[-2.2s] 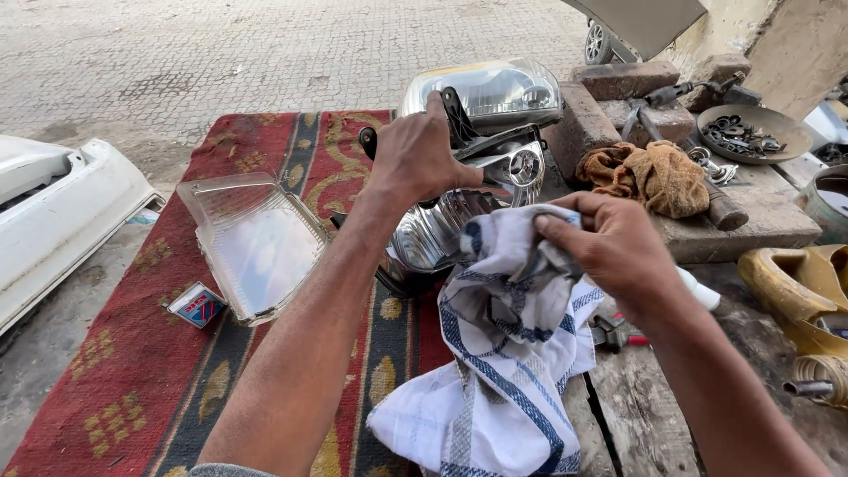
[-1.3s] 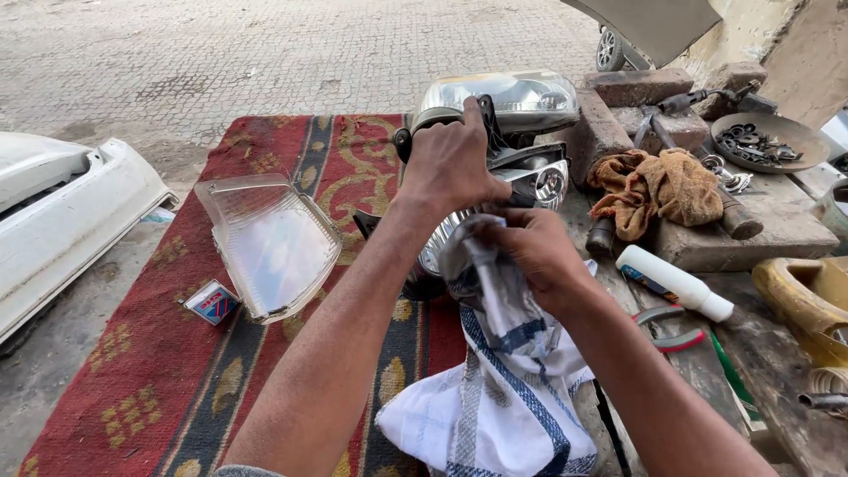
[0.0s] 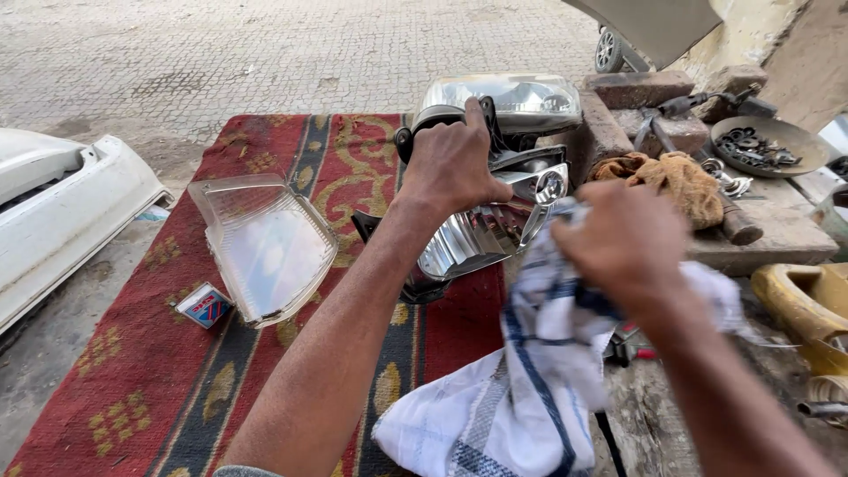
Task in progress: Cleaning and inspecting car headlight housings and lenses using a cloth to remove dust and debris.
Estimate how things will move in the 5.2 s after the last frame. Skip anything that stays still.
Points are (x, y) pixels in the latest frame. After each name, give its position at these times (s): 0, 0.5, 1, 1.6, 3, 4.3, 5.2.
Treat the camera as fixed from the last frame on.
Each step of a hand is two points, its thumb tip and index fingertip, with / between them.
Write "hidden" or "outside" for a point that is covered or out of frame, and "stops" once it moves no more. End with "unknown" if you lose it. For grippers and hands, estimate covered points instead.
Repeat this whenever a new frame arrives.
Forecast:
white cloth with blue checks: (530, 364) (501, 368) (502, 369) (502, 367) (494, 382) (495, 382) (501, 373)
right hand: (549, 222)/(576, 230) (452, 261)/(449, 249) (451, 283)/(448, 262) (445, 255)/(441, 224) (483, 276)/(493, 258) (488, 273)/(486, 252) (459, 276)/(447, 263)

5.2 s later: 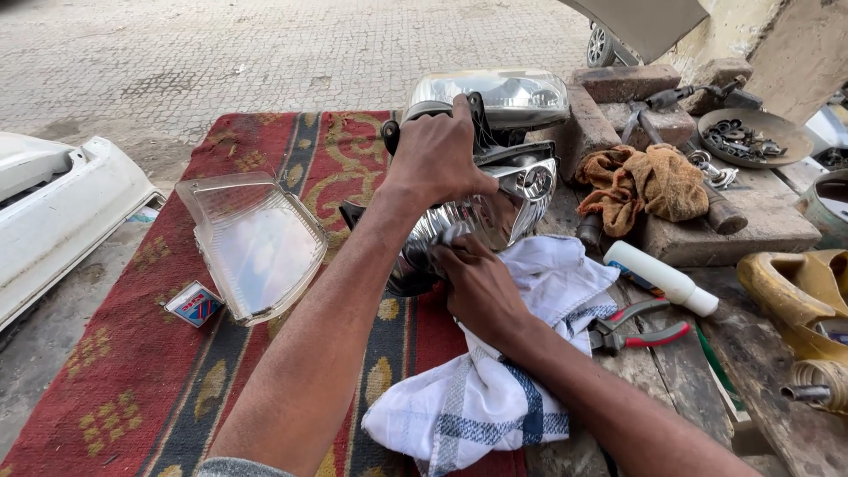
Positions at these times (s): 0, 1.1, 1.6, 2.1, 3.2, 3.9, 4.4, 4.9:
black headlight housing with open chrome reflector: (460, 209) (460, 210) (463, 189) (469, 164) (468, 166) (478, 161) stops
left hand: (509, 187)/(460, 105) (513, 189)/(462, 103) (487, 164)/(413, 82) (454, 154)/(365, 108) (443, 150)/(369, 107) (450, 153)/(367, 105) (455, 151)/(364, 101) (460, 157)/(372, 93)
right hand: (447, 272)/(435, 260) (488, 280)/(466, 251) (486, 240)/(468, 214) (441, 238)/(429, 227) (504, 219)/(494, 201) (449, 265)/(434, 200) (511, 243)/(482, 217) (484, 285)/(464, 252)

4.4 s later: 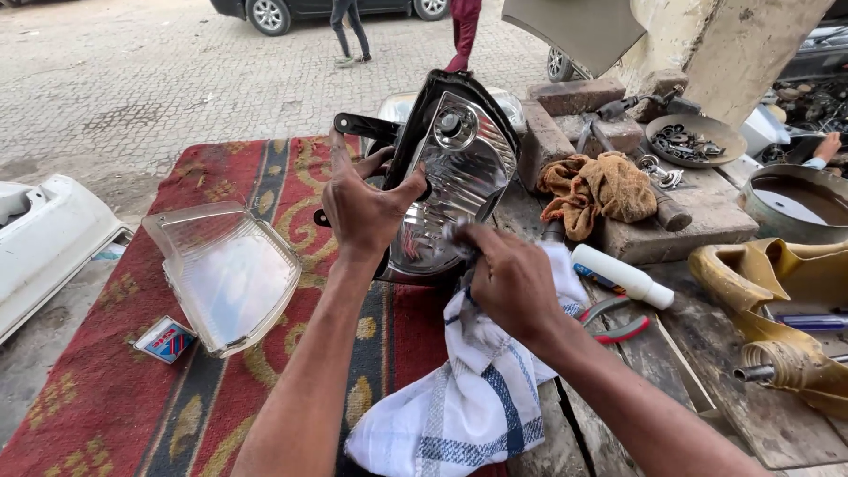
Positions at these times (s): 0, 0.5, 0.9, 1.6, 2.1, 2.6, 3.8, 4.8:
black headlight housing with open chrome reflector: (444, 180) (448, 182) (446, 178) (442, 177) (439, 177) (425, 168) (393, 165) (387, 159)
left hand: (422, 171)/(332, 128) (428, 175)/(340, 120) (424, 174)/(334, 123) (422, 174)/(333, 126) (418, 170)/(334, 129) (401, 158)/(310, 134) (351, 144)/(293, 175) (352, 131)/(292, 157)
right hand: (483, 253)/(454, 231) (461, 296)/(439, 265) (449, 294)/(433, 242) (427, 298)/(412, 248) (400, 272)/(394, 220) (454, 288)/(441, 232) (439, 275)/(437, 219) (436, 314)/(425, 292)

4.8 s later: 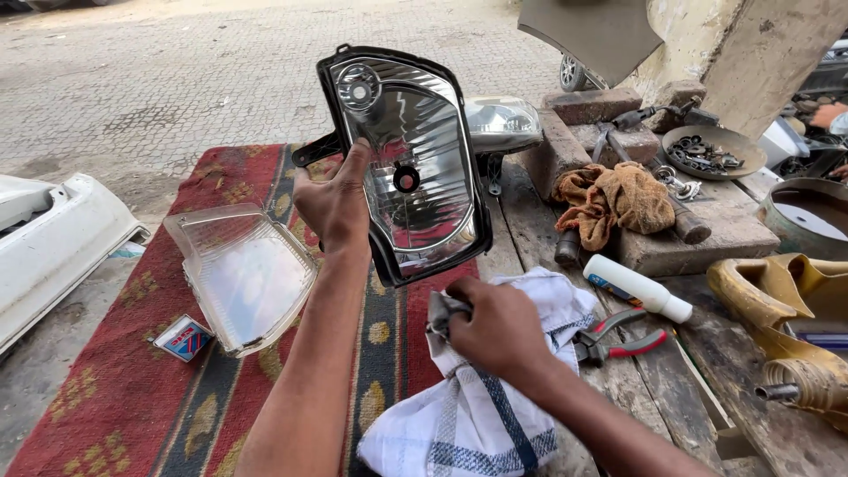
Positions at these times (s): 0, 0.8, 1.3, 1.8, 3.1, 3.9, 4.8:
black headlight housing with open chrome reflector: (405, 166) (457, 231) (457, 224) (464, 218) (421, 143) (413, 166) (414, 203)
white cloth with blue checks: (474, 391) (492, 353) stops
left hand: (372, 138)/(312, 162) (482, 209)/(465, 134) (369, 172)/(383, 190) (379, 172)/(394, 190) (395, 145)/(379, 164) (460, 130)/(403, 110) (455, 184)/(420, 179)
right hand: (450, 321)/(439, 298) (545, 177)/(535, 200) (553, 169)/(545, 190) (549, 171)/(548, 185) (511, 216)/(499, 215) (466, 263)/(465, 284) (442, 289)/(444, 282)

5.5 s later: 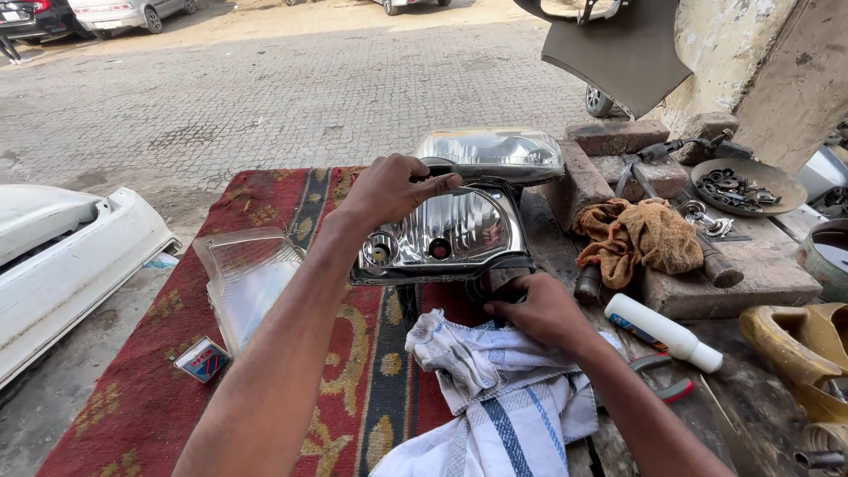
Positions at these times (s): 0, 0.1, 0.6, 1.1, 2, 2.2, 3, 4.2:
white cloth with blue checks: (497, 400) (497, 400) (497, 400) (508, 398) (629, 350) (594, 345) (515, 332) (523, 413)
left hand: (458, 187)/(427, 179) (452, 184)/(418, 173) (462, 277)/(453, 278) (501, 307)/(494, 287) (582, 217)/(575, 247) (496, 147)/(524, 184) (442, 162)/(480, 147) (488, 269)/(486, 299)
right hand: (484, 310)/(490, 305) (485, 311)/(492, 304) (491, 317)/(491, 315) (544, 278)/(536, 270) (724, 163)/(651, 183) (754, 150)/(619, 200) (567, 274)/(580, 217) (558, 380)/(562, 398)

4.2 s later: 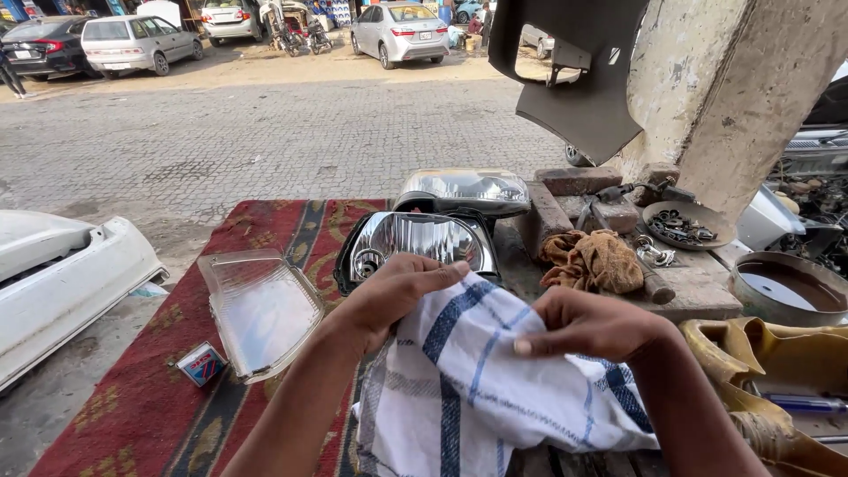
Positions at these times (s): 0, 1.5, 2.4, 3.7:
black headlight housing with open chrome reflector: (415, 246) (375, 252) (313, 224) (314, 217)
left hand: (460, 272)/(460, 299) (341, 233)/(325, 231) (285, 205)/(246, 213) (218, 253)/(173, 263)
right hand: (514, 358)/(519, 377) (470, 327)/(464, 328) (464, 335)/(458, 333) (463, 331)/(459, 333)

